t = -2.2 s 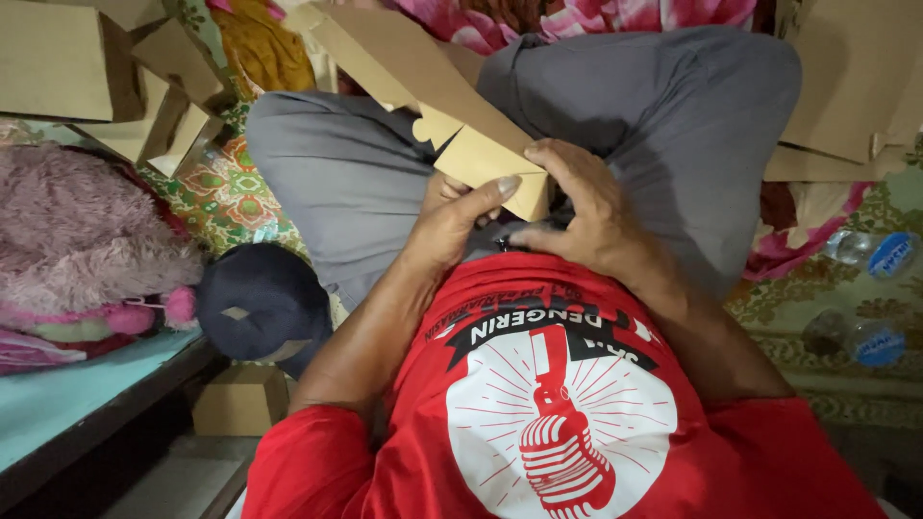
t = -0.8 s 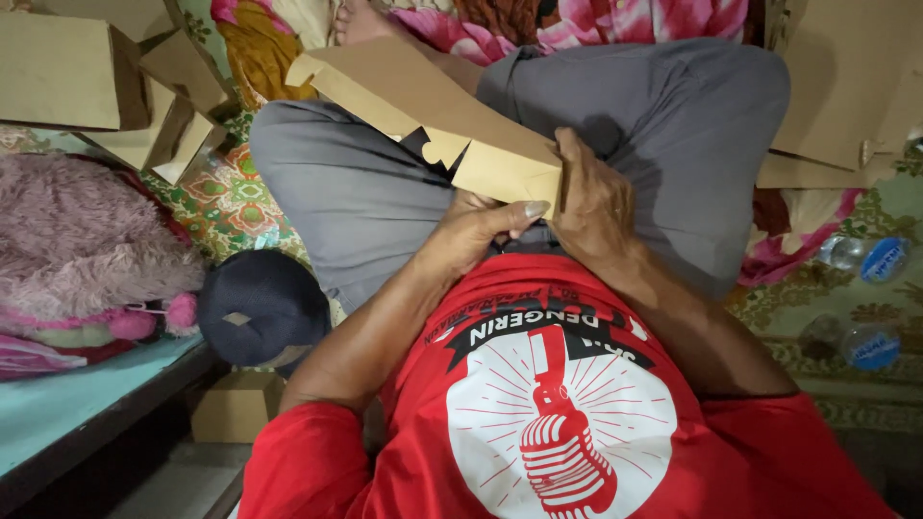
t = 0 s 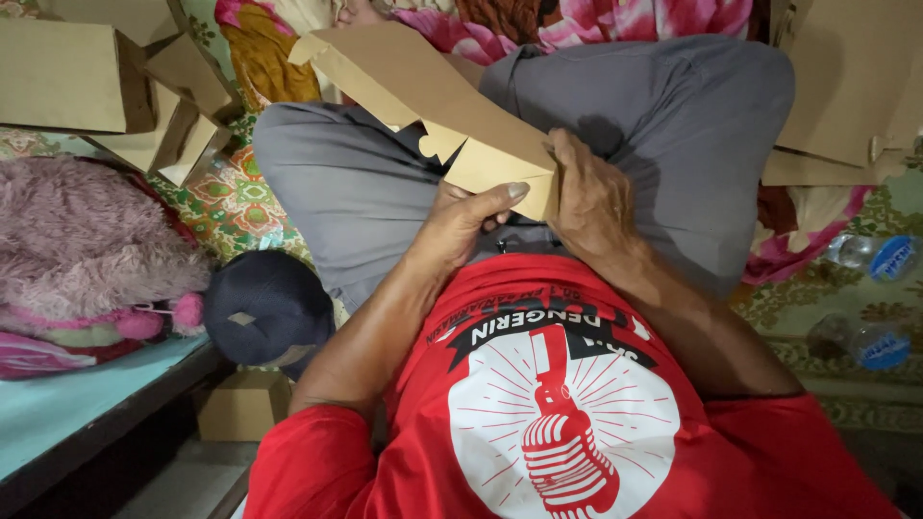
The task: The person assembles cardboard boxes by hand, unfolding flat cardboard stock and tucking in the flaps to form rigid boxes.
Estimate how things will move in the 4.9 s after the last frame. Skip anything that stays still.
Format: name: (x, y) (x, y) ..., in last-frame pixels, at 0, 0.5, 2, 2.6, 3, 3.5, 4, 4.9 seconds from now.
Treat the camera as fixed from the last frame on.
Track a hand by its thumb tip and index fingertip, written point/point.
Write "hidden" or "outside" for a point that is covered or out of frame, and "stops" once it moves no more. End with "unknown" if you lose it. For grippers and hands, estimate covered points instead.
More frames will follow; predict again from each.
brown cardboard box blank: (437, 112) (440, 109) (507, 158) (498, 157) (499, 158) (507, 135) (494, 151) (493, 164)
left hand: (524, 190)/(510, 189) (489, 164)/(487, 172) (552, 197)/(550, 175) (569, 203)/(560, 203) (563, 207)/(554, 203) (538, 152)/(527, 190) (526, 167)/(527, 186) (527, 184)/(531, 185)
right hand: (548, 178)/(552, 127) (534, 205)/(542, 134) (559, 203)/(571, 165) (550, 202)/(554, 172) (575, 188)/(564, 182) (561, 211)/(549, 198) (563, 191)/(549, 191) (560, 184)/(546, 180)

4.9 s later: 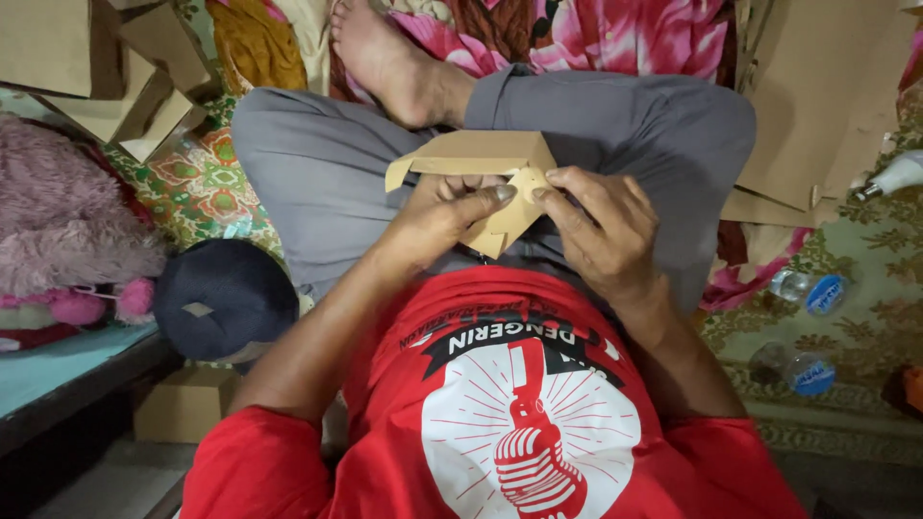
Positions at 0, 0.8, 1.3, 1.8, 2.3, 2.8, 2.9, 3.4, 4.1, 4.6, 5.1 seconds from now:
left hand: (518, 196)/(520, 197) (494, 203)/(503, 186) (483, 203)/(491, 195) (488, 204)/(492, 192) (488, 195)/(488, 187) (500, 208)/(500, 203) (499, 200)/(500, 197) (497, 195)/(500, 200) (488, 189)/(492, 195) (492, 193)/(495, 196) (497, 196)/(494, 183)
right hand: (552, 199)/(538, 194) (551, 180)/(541, 180) (548, 184)/(535, 182) (539, 188)/(530, 186) (560, 201)/(576, 179) (545, 190)/(536, 191) (552, 181)/(543, 178) (555, 178)/(546, 178) (544, 189)/(532, 182) stops

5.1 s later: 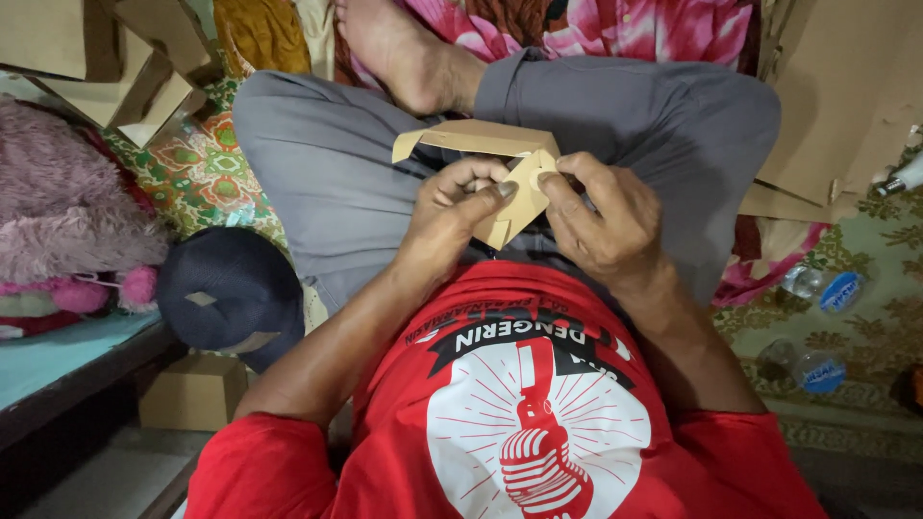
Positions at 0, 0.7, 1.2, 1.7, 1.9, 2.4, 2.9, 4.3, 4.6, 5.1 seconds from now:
left hand: (506, 190)/(504, 176) (507, 191)/(509, 182) (508, 201)/(509, 189) (510, 200)/(508, 188) (509, 199)/(506, 184) (509, 199)/(507, 185) (510, 195)/(508, 187) (499, 186)/(501, 185) (493, 185)/(497, 195) (495, 194)/(497, 204)
right hand: (559, 179)/(540, 181) (559, 185)/(541, 184) (567, 183)/(548, 185) (567, 184)/(546, 184) (556, 182)/(543, 185) (551, 186)/(539, 188) (556, 190)/(536, 190) (531, 201)/(542, 182) (539, 200)/(547, 184) (538, 209)/(551, 181)

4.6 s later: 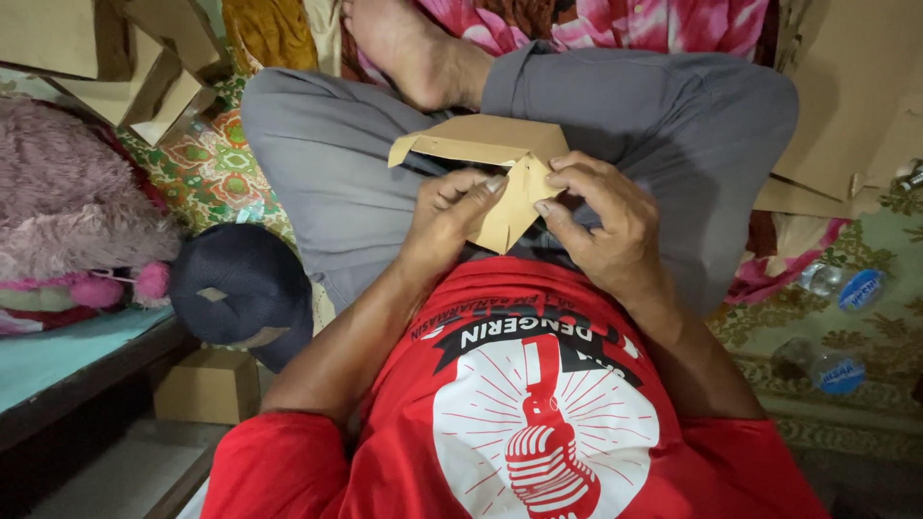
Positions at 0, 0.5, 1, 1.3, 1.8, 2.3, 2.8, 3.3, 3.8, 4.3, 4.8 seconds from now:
brown cardboard box blank: (499, 163) (498, 161) (497, 162) (489, 161) (482, 163) stops
left hand: (498, 181)/(501, 191) (499, 190)/(501, 201) (514, 190)/(511, 200) (498, 175)/(500, 185) (497, 179)/(500, 191) (504, 185)/(505, 199) (504, 184)/(505, 198) (512, 194)/(512, 196) (526, 211)/(521, 199) (510, 198)/(514, 194) (509, 186)/(514, 193)
right hand: (542, 195)/(551, 179) (541, 205)/(554, 177) (551, 187)/(555, 174) (544, 179)/(546, 164) (540, 170)/(540, 157) (535, 161)/(534, 146) (538, 164)/(536, 150) (534, 177)/(534, 165) (523, 183)/(535, 158) (531, 177)/(541, 156) (525, 184)/(539, 155)

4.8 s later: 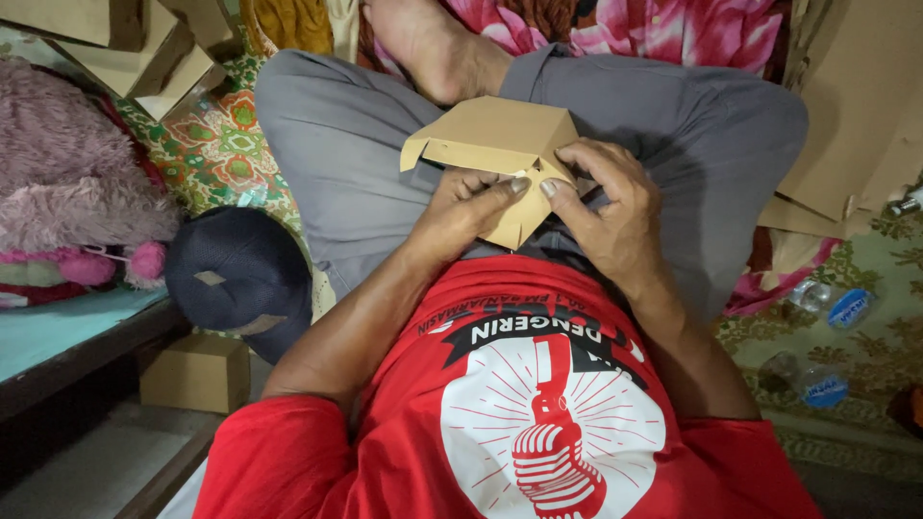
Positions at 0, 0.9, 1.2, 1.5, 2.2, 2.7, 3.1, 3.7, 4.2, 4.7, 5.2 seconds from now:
right hand: (545, 181)/(562, 153) (549, 178)/(562, 148) (552, 177)/(563, 148) (550, 176)/(565, 143) (549, 178)/(564, 144) (548, 180)/(564, 145) (552, 181)/(567, 142) stops

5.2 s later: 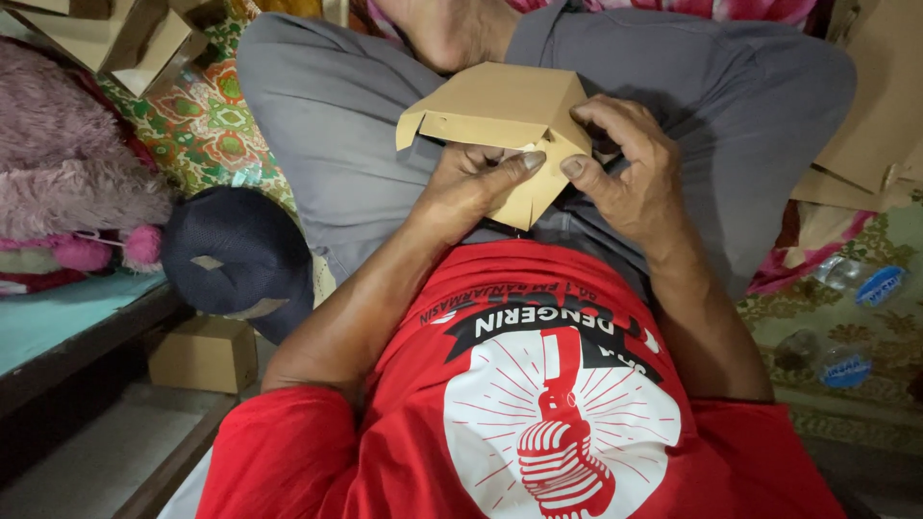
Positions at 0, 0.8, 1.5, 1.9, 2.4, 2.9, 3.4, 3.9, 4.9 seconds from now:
brown cardboard box blank: (505, 123) (502, 124) (502, 125) (501, 125) (507, 127) (516, 74) (581, 105) (573, 97) (503, 77)
left hand: (541, 155)/(535, 166) (558, 148)/(542, 154) (545, 148)/(538, 130) (543, 143)/(534, 130) (557, 147)/(550, 129) (530, 199)/(542, 194) (520, 194)/(515, 195) (519, 176)/(510, 178) (546, 185)/(545, 180)
right hand: (562, 161)/(580, 110) (562, 166)/(579, 113) (556, 173)/(578, 112) (565, 170)/(576, 120) (584, 162)/(584, 121) (782, 73)/(712, 71) (723, 80)/(703, 65) (671, 87)/(671, 70) (643, 158)/(644, 152)

